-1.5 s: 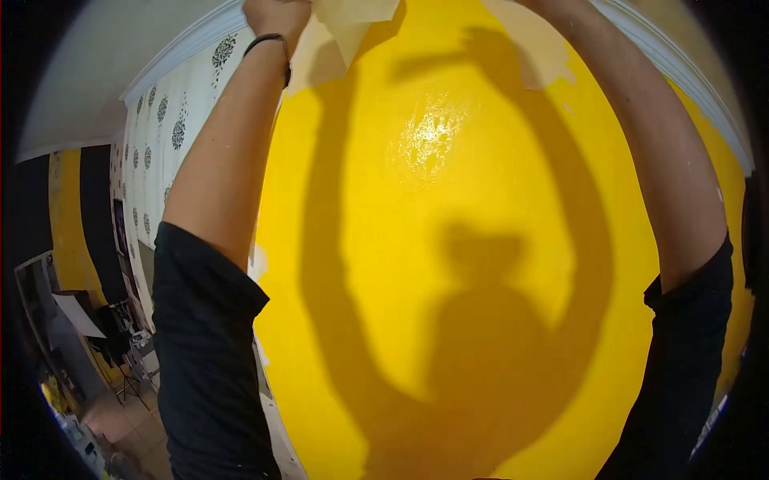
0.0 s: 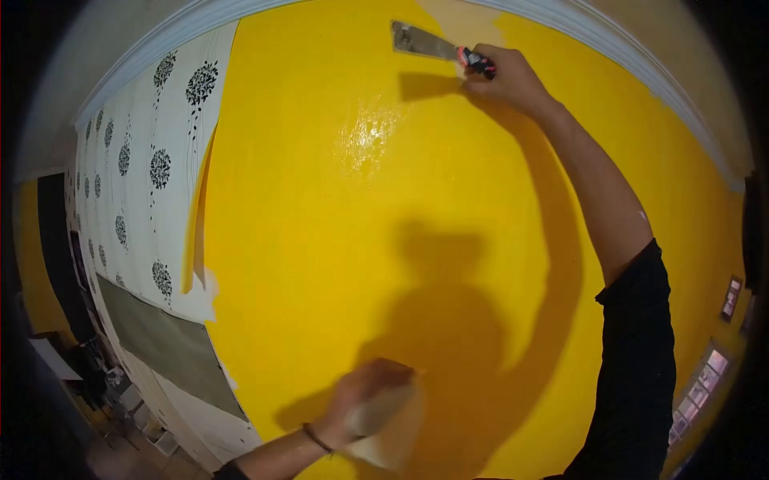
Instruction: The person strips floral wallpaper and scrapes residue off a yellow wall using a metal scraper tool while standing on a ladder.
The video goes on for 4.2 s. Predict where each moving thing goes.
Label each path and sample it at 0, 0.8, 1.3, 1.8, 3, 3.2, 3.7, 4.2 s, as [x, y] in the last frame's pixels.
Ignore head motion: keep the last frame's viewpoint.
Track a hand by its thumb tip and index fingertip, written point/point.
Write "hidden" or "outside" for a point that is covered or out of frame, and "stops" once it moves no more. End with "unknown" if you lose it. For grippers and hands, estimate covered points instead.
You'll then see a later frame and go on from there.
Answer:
metal scraper with black and red handle: [442, 50] [429, 64] [432, 79] [495, 125] [542, 100] [548, 90] [533, 70] [481, 25]
jagged beige wallpaper scrap: [466, 20] [466, 20] [466, 20] [466, 20] [501, 31] [507, 16] outside [508, 298]
left hand: [403, 407]/[408, 376] [545, 418]/[550, 412] [543, 350]/[558, 326] [397, 158]/[397, 117] [479, 20]/[473, 15] outside outside [419, 245]/[422, 229]
right hand: [476, 77]/[476, 67] [466, 83]/[471, 74] [468, 85]/[470, 73] [498, 166]/[514, 158] [527, 137]/[534, 143] [525, 121]/[533, 126] [531, 102]/[541, 105] [504, 59]/[505, 48]

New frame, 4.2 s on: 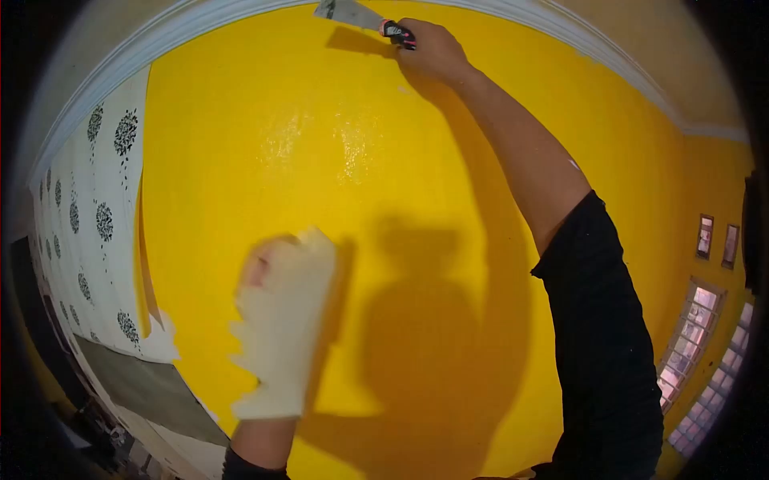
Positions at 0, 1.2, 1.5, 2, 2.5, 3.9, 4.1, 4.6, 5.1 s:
metal scraper with black and red handle: [369, 20] [363, 32] [436, 35] [564, 263] [558, 440] [565, 321] [559, 290] [571, 261] [558, 254]
left hand: [306, 263]/[309, 245] [377, 201]/[377, 183] [383, 131]/[376, 103] [407, 91]/[397, 89] [408, 83]/[392, 81] [462, 478]/[468, 471] outside outside outside
right hand: [396, 50]/[399, 38] [401, 56]/[403, 37] [437, 72]/[449, 65] [543, 291]/[553, 288] [539, 453]/[545, 453] [560, 343]/[558, 343] [557, 308]/[556, 310] [565, 284]/[564, 287] [557, 272]/[560, 275]

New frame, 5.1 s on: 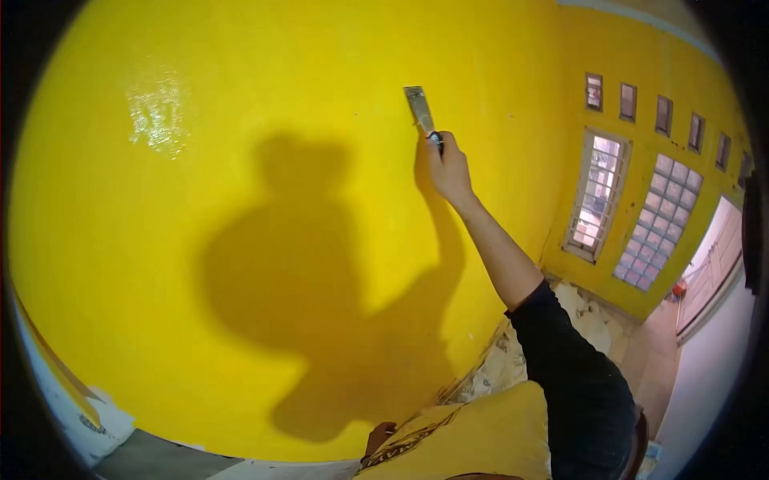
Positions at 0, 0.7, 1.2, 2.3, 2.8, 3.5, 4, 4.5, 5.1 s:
metal scraper with black and red handle: [424, 119] [386, 141] [281, 124] hidden [472, 362] [509, 387] [523, 407] [464, 413] [459, 411]
left hand: [398, 431]/[392, 424] [392, 440]/[385, 434] [299, 390]/[264, 381] [352, 392]/[324, 370] [437, 386]/[430, 366] [423, 417]/[415, 398] [412, 455]/[403, 450] [443, 440]/[440, 431] [452, 452]/[445, 429]
right hand: [429, 138]/[434, 140] [398, 163]/[404, 154] [318, 148]/[317, 121] [527, 418]/[533, 417] [478, 384]/[486, 369] [504, 404]/[511, 398] [512, 420]/[519, 423] [461, 426]/[468, 425] [457, 424]/[464, 422]

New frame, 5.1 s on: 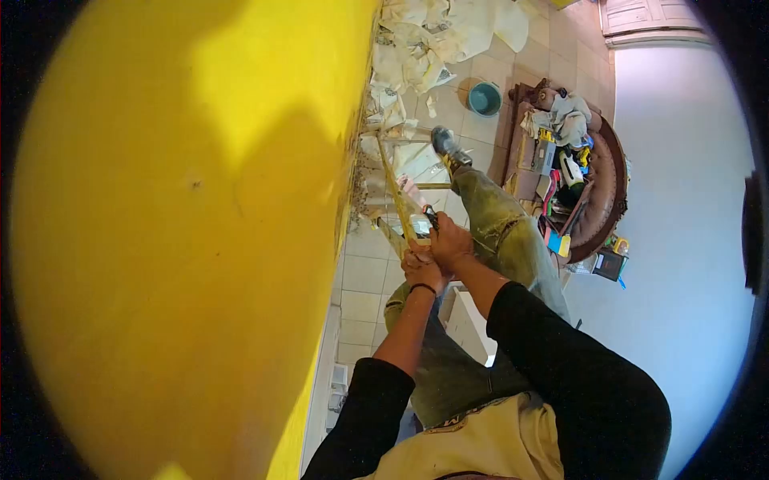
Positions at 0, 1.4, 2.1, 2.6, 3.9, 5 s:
metal scraper with black and red handle: [419, 202] [411, 210] [416, 205] [470, 202] [495, 213] [501, 244]
aluminium stepladder with orange top: [415, 204] [415, 204] [415, 204] [415, 204] [415, 204] [441, 230]
left hand: [451, 273]/[414, 240] [454, 260]/[418, 245] [447, 257]/[411, 246] [462, 255]/[433, 241] [443, 254]/[430, 246] [442, 264]/[436, 250]
right hand: [432, 230]/[440, 218] [430, 238]/[436, 224] [431, 242]/[435, 220] [478, 241]/[481, 220] [495, 232]/[502, 216] [503, 244]/[511, 236]

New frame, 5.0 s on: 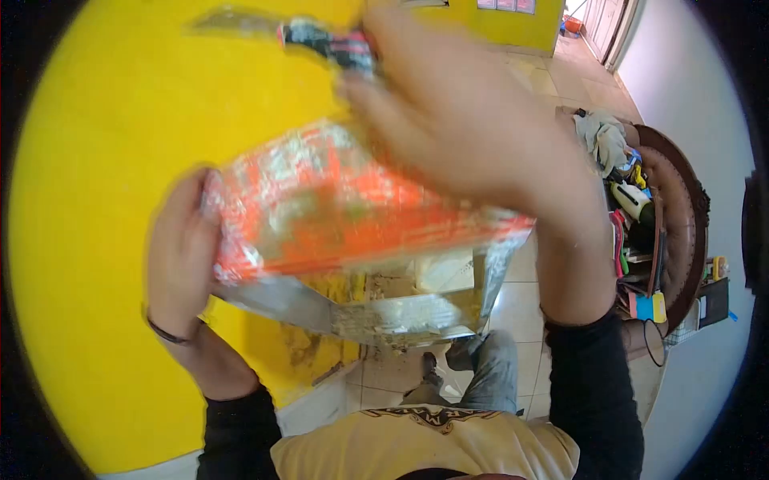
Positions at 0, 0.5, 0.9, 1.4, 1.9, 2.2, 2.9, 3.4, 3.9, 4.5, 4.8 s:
metal scraper with black and red handle: [284, 32] [530, 302] [556, 345] [575, 281] [584, 234] [547, 222] [539, 163] [417, 101] [350, 90] [354, 85] [353, 84]
aluminium stepladder with orange top: [384, 270] [388, 280] [390, 287] [379, 277] [367, 275] [352, 323] [398, 357] [425, 360] stops

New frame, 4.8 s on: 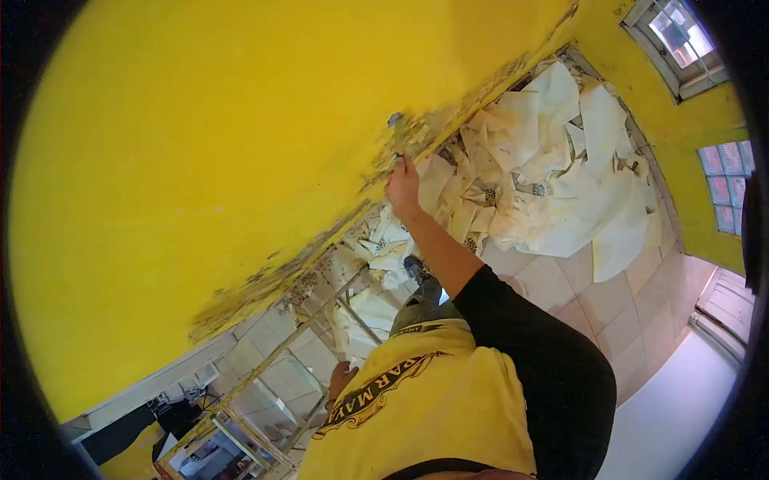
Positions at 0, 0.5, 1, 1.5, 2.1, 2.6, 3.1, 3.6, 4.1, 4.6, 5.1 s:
left hand: [357, 368]/[349, 364] [370, 368]/[360, 363] [379, 371]/[372, 365] [381, 369]/[373, 364] [365, 353]/[356, 348] [368, 324]/[360, 321] [362, 342]/[354, 338] [370, 355]/[363, 352] [373, 358]/[367, 355] [379, 361]/[373, 359] [380, 359]/[374, 357]
right hand: [397, 157]/[394, 151] [408, 154]/[400, 153] [392, 153]/[387, 150] [402, 145]/[386, 153] [386, 151]/[381, 158] [397, 151]/[381, 156] [393, 159]/[379, 171] [398, 159]/[397, 176] [395, 154]/[390, 172] [394, 151]/[388, 167] [397, 157]/[391, 174]

